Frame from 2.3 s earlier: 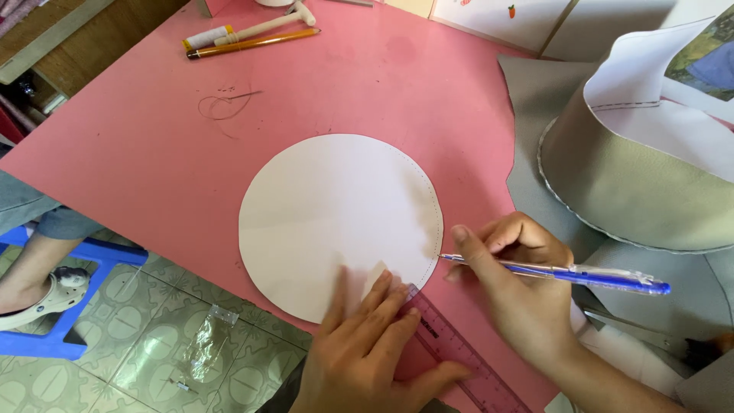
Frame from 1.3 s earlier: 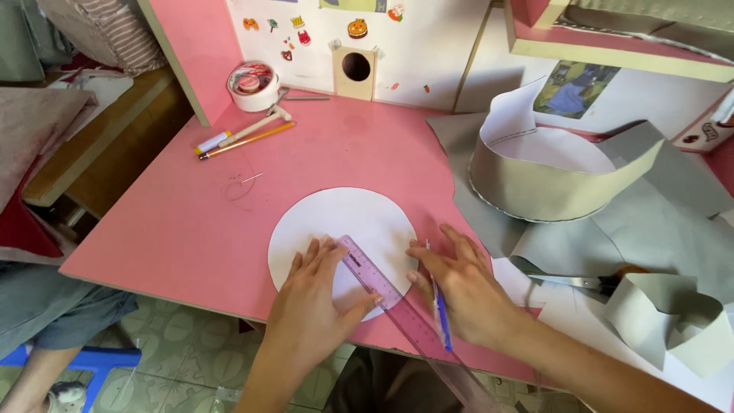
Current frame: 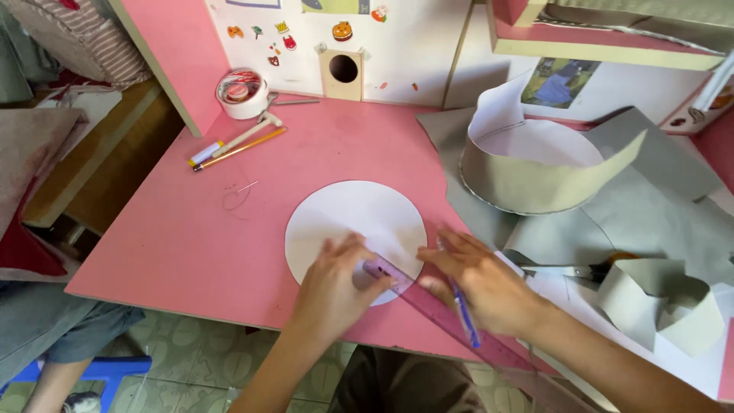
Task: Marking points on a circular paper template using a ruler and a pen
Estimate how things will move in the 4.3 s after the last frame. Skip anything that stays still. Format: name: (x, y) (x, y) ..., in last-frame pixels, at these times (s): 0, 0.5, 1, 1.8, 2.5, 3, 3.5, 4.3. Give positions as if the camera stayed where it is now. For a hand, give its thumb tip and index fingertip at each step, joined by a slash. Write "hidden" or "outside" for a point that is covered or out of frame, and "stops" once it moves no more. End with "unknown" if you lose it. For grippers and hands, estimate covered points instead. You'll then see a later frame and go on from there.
transparent pink ruler: (459, 327) (391, 350) (473, 365) (432, 318) (425, 314) stops
blue ballpoint pen: (459, 298) (554, 270) (467, 257) (471, 258) (467, 261) (466, 263) (466, 262) (473, 262)
left hand: (392, 282)/(373, 270) (367, 279)/(363, 248) (434, 326)/(392, 290) (436, 319)/(403, 287) (432, 318)/(402, 285) (431, 317)/(401, 289) stops
right hand: (423, 285)/(417, 255) (527, 230)/(509, 240) (407, 260)/(436, 263) (403, 264)/(429, 266) (409, 260)/(429, 275) (408, 260)/(428, 276) (409, 262)/(428, 276) (412, 257)/(438, 271)

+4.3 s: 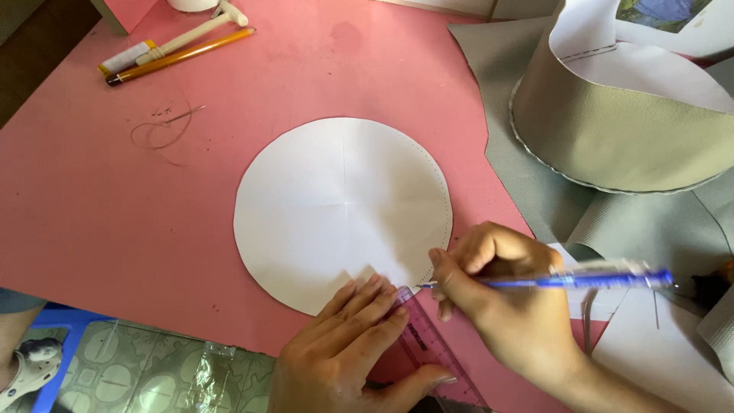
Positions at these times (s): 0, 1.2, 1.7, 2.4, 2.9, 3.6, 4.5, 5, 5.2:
transparent pink ruler: (446, 359) (439, 357) (440, 358) (431, 354) (432, 355) (435, 362) (434, 363) stops
blue ballpoint pen: (547, 281) (520, 271) (520, 270) (521, 273) (519, 270) (515, 271) (514, 273) (523, 265) (525, 268)
left hand: (458, 368)/(409, 312) (452, 367)/(406, 309) (454, 367)/(406, 314) (444, 364)/(403, 304) (446, 368)/(404, 310) (446, 371)/(404, 314) (444, 370)/(403, 314) stops
right hand: (432, 255)/(479, 288) (417, 261)/(451, 288) (418, 261)/(453, 286) (415, 262)/(449, 291) (416, 260)/(450, 286) (414, 261)/(446, 290) (413, 262)/(446, 291) (422, 257)/(456, 286) (421, 255)/(455, 285)

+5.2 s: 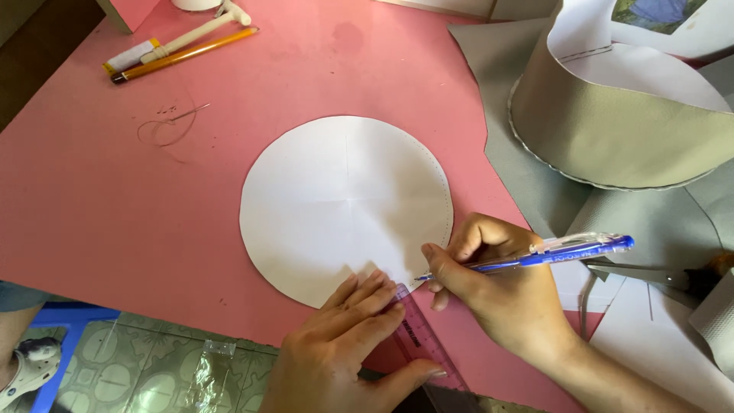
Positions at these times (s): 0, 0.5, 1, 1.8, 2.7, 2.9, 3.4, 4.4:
transparent pink ruler: (438, 356) (437, 355) (440, 357) (443, 366) (477, 363) (477, 357) stops
blue ballpoint pen: (526, 259) (513, 264) (511, 267) (484, 301) (565, 265) (548, 233) (534, 254) (518, 252)
left hand: (444, 362)/(406, 310) (441, 360)/(408, 307) (438, 360)/(407, 310) (444, 373)/(407, 316) (465, 341)/(421, 295) (463, 336)/(417, 290) stops
right hand: (425, 248)/(459, 276) (414, 259)/(451, 281) (412, 261)/(450, 285) (424, 270)/(416, 254) (515, 210)/(467, 211) (468, 206)/(479, 243) (434, 243)/(475, 248) (428, 240)/(463, 267)

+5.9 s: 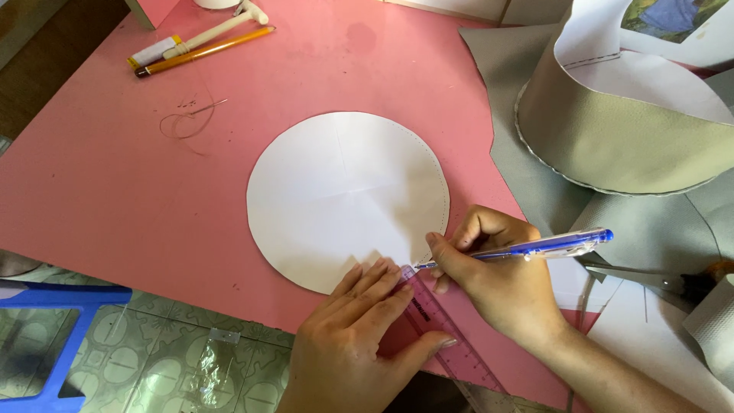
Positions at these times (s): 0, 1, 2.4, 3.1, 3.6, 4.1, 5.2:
transparent pink ruler: (463, 348) (455, 342) (450, 342) (447, 344) stops
left hand: (453, 330)/(414, 286) (448, 331)/(411, 288) (445, 334)/(410, 288) (443, 333)/(410, 289) (443, 334)/(406, 290) (441, 334)/(407, 291) (435, 338)/(405, 292)

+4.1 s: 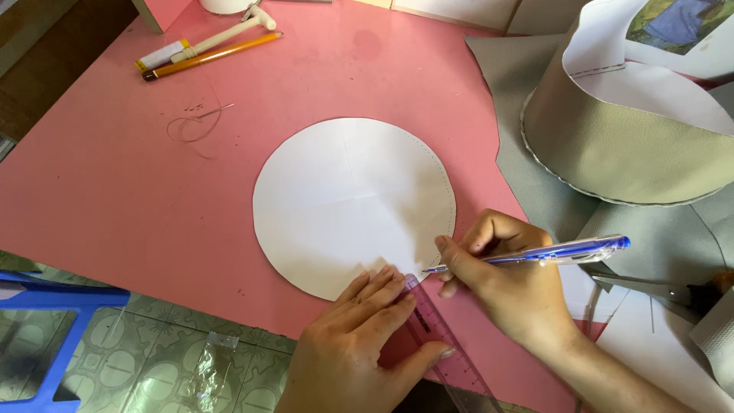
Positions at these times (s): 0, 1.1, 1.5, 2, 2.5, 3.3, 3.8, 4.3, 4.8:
white circular paper template: (354, 210) (354, 210) (354, 210) (354, 210) (351, 213) (354, 196) stops
transparent pink ruler: (455, 352) (452, 355) (451, 355) (450, 355) (453, 384) (496, 372) (493, 324) (473, 300) (464, 294)
blue ballpoint pen: (528, 256) (517, 262) (515, 261) (513, 263) (488, 314) (530, 237) (541, 210) (531, 214) (531, 218)
left hand: (449, 342)/(416, 298) (444, 346)/(414, 300) (444, 345)/(414, 299) (440, 345)/(414, 297) (440, 361)/(416, 305) (464, 328)/(415, 264) (488, 319)/(430, 264) (486, 311)/(429, 257) (481, 313)/(425, 258)
right hand: (437, 240)/(474, 266) (429, 250)/(461, 275) (429, 248)/(462, 273) (425, 251)/(459, 274) (430, 264)/(426, 239) (494, 195)/(447, 162) (443, 204)/(481, 204) (441, 204)/(476, 227) (440, 207)/(476, 229)

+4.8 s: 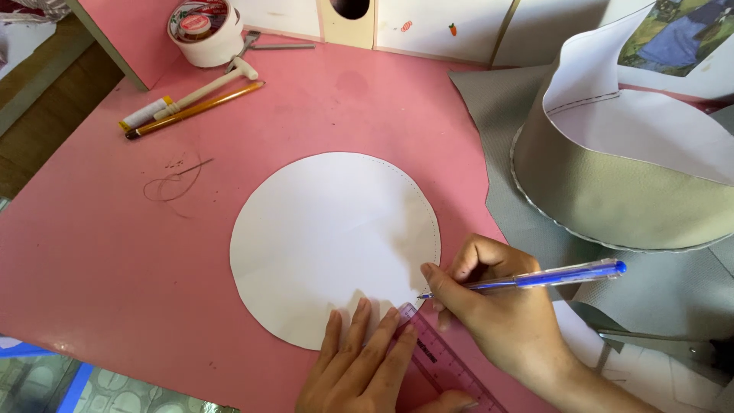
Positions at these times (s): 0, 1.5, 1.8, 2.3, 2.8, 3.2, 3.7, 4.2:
right hand: (424, 267)/(463, 294) (421, 275)/(457, 303) (422, 276)/(458, 304) (422, 276)/(454, 300) (419, 277)/(456, 303) (420, 277)/(455, 304) stops

